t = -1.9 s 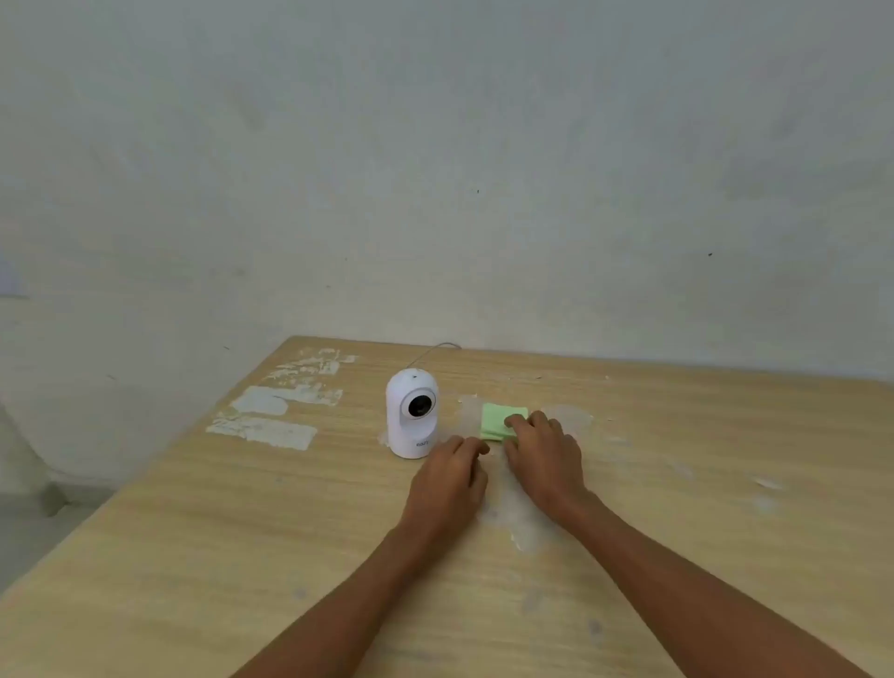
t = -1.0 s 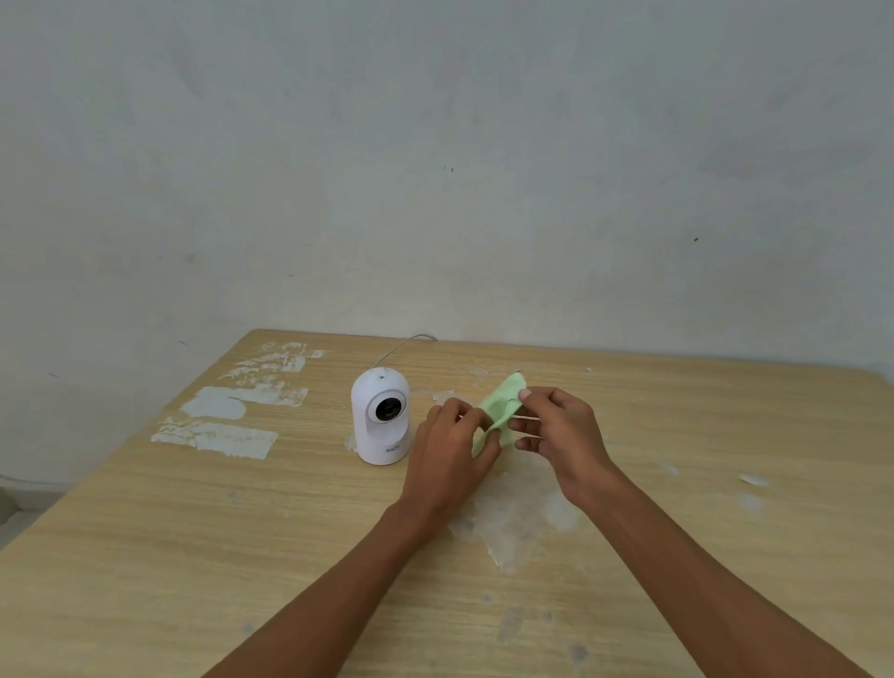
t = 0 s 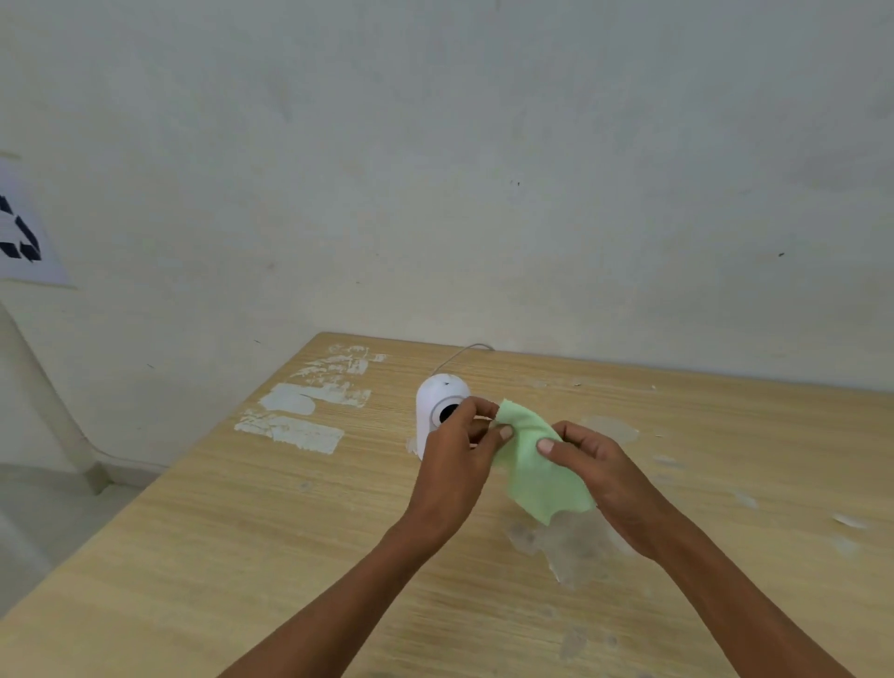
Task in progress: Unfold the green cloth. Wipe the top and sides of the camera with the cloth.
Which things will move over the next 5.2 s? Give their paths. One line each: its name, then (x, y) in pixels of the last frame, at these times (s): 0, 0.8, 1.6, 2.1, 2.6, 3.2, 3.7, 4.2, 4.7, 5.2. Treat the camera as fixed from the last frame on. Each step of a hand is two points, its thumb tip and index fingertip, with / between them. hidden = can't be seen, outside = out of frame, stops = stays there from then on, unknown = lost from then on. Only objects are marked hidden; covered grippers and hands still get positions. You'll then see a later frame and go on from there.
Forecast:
light green cloth: (539, 464) (524, 461) (488, 404) (482, 413) (438, 376) (431, 372) (428, 381) (418, 378) (417, 384) (466, 450)
left hand: (509, 425)/(508, 415) (443, 394)/(454, 382) (410, 398)/(414, 382) (415, 401)/(417, 385) (431, 410)/(414, 381) (438, 417)/(405, 374) (440, 419)/(399, 374) (438, 419)/(401, 373) (440, 419)/(402, 374) (441, 423)/(408, 377)
right hand: (539, 436)/(532, 449) (537, 405)/(537, 427) (498, 383)/(491, 369) (488, 388)/(480, 379) (461, 398)/(446, 368) (460, 389)/(437, 368) (457, 400)/(432, 381) (445, 376)/(426, 373) (456, 347)/(418, 372) (492, 400)/(470, 391)

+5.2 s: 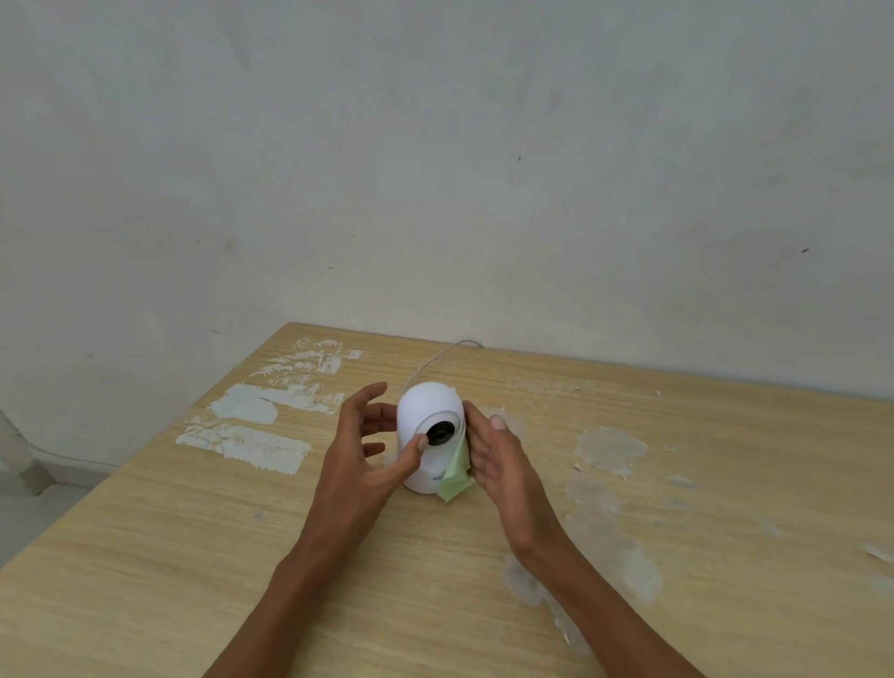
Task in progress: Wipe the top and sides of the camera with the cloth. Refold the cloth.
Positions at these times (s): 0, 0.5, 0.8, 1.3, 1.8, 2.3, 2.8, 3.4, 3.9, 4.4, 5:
light green cloth: (455, 472) (462, 468) (461, 467) (407, 387) (443, 404) (402, 409) (396, 418) (401, 416) (392, 444) (397, 424) (401, 538)
left hand: (428, 444)/(388, 385) (429, 446)/(391, 388) (422, 449)/(391, 388) (403, 450)/(381, 386) (421, 399)/(430, 375) (391, 408)/(399, 379) (403, 447)/(405, 409) (393, 427)/(399, 403) (391, 427)/(399, 414) (395, 426)/(401, 411) (417, 477)/(431, 470)
right hand: (489, 417)/(461, 401) (493, 414)/(458, 397) (489, 405)/(452, 392) (403, 431)/(395, 400) (492, 396)/(479, 357) (479, 439)/(462, 416) (483, 450)/(461, 416) (482, 456)/(458, 417) (465, 417)/(455, 388) (478, 435)/(459, 387) (432, 471)/(426, 454)

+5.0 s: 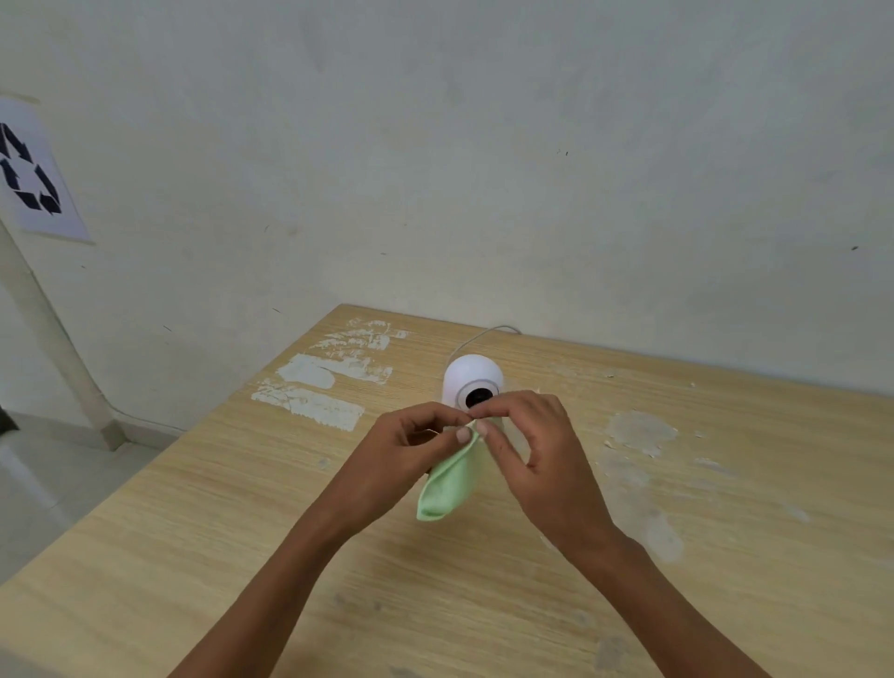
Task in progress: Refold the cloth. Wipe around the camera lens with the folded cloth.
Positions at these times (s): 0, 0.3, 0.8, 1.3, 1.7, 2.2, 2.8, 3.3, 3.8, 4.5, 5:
light green cloth: (450, 479) (470, 468) (553, 460) (543, 459) (510, 469) (531, 451) (554, 439) (541, 433) (533, 460) (500, 469) (507, 463)
left hand: (466, 430)/(477, 426) (490, 414)/(503, 419) (516, 405)/(530, 452) (530, 403)/(531, 428) (519, 388)/(543, 411) (526, 393)/(523, 398) (598, 427)/(580, 407) (534, 384)/(544, 375) (487, 388)/(515, 393) (481, 441)/(475, 431) (494, 454)/(511, 460)
right hand: (478, 425)/(473, 412) (506, 437)/(508, 426) (593, 411)/(593, 424) (612, 433)/(588, 401) (565, 430)/(534, 423) (571, 420)/(594, 420) (606, 376)/(569, 406) (558, 440)/(547, 433) (562, 423)/(542, 388) (517, 456)/(516, 438) (506, 439)/(509, 423)

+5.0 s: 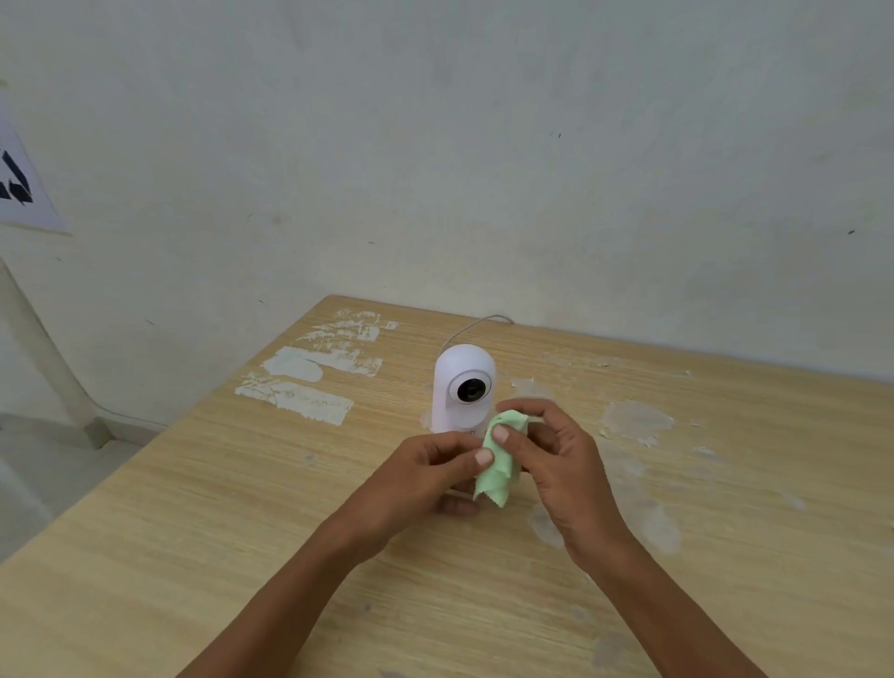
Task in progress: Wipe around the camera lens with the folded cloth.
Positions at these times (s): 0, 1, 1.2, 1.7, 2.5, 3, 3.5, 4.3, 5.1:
light green cloth: (500, 456) (489, 426) (484, 424) (462, 404) (468, 390) (482, 399) (493, 412) (489, 435) (463, 417)
left hand: (486, 446)/(504, 453) (441, 410)/(456, 337) (444, 411)/(457, 338) (449, 407)/(457, 341) (450, 406)/(458, 340) (449, 408)/(458, 341) (460, 388)/(460, 337) (454, 387)/(458, 339) (438, 384)/(455, 343)
right hand: (499, 431)/(502, 414) (504, 399)/(500, 376) (498, 400)/(497, 372) (475, 415)/(462, 397) (467, 403)/(462, 390) (481, 403)/(475, 393) (496, 400)/(488, 388) (492, 409)/(485, 409) (462, 433)/(458, 430)

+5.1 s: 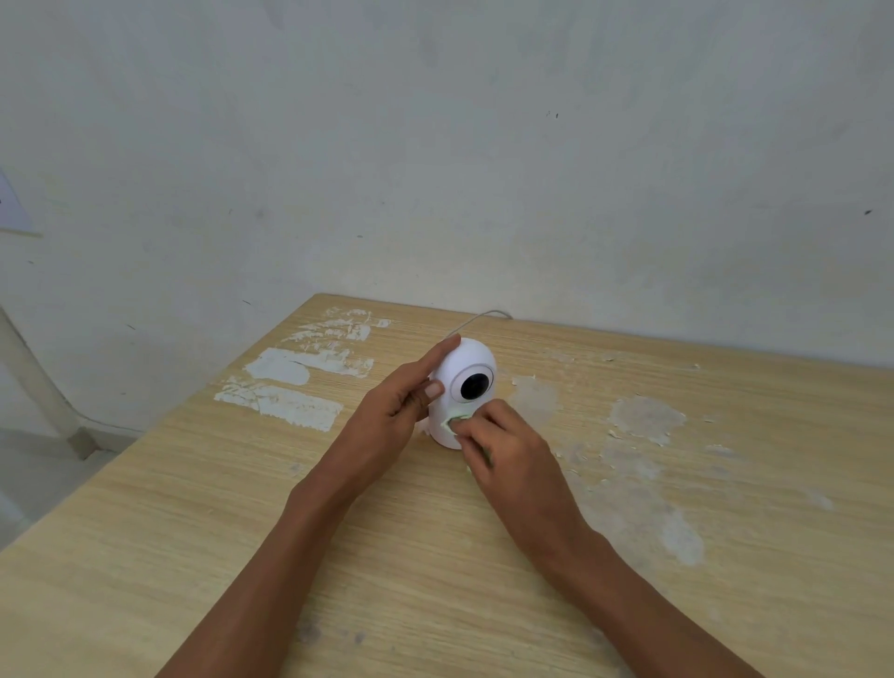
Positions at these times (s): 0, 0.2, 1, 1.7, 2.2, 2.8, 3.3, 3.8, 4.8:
light green cloth: (461, 419) (470, 408) (457, 396) (495, 437) (511, 448) (432, 459) (411, 419) (463, 449) (499, 404)
left hand: (433, 384)/(451, 338) (433, 384)/(451, 337) (431, 384)/(452, 337) (439, 383)/(452, 337) (406, 381)/(399, 330) (448, 461)/(438, 436) (424, 420)/(417, 427) (467, 456)/(471, 441) (448, 403)/(434, 365)
right hand: (461, 436)/(456, 433) (478, 414)/(470, 408) (460, 414)/(452, 395) (499, 414)/(489, 414) (518, 426)/(510, 425) (460, 437)/(444, 432) (494, 405)/(485, 355) (492, 415)/(487, 364) (507, 392)/(493, 369)

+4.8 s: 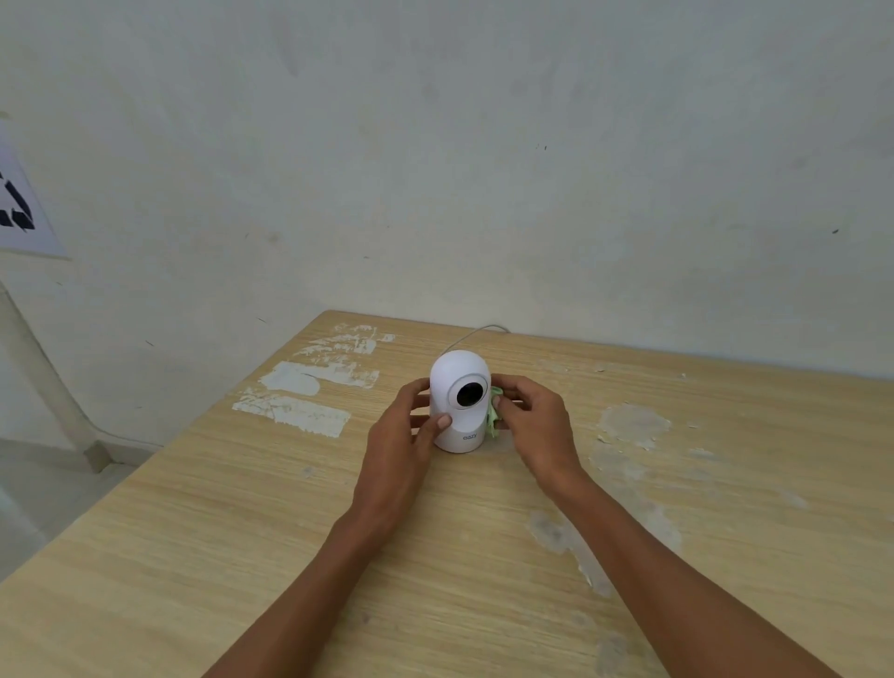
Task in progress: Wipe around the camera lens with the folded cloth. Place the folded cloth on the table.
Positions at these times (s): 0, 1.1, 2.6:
light green cloth: (494, 411) (598, 441) (622, 420)
left hand: (447, 410)/(434, 376) (581, 418)/(581, 429) (651, 427)/(625, 401)
right hand: (502, 400)/(489, 379) (618, 440)/(610, 428) (688, 419)/(627, 415)

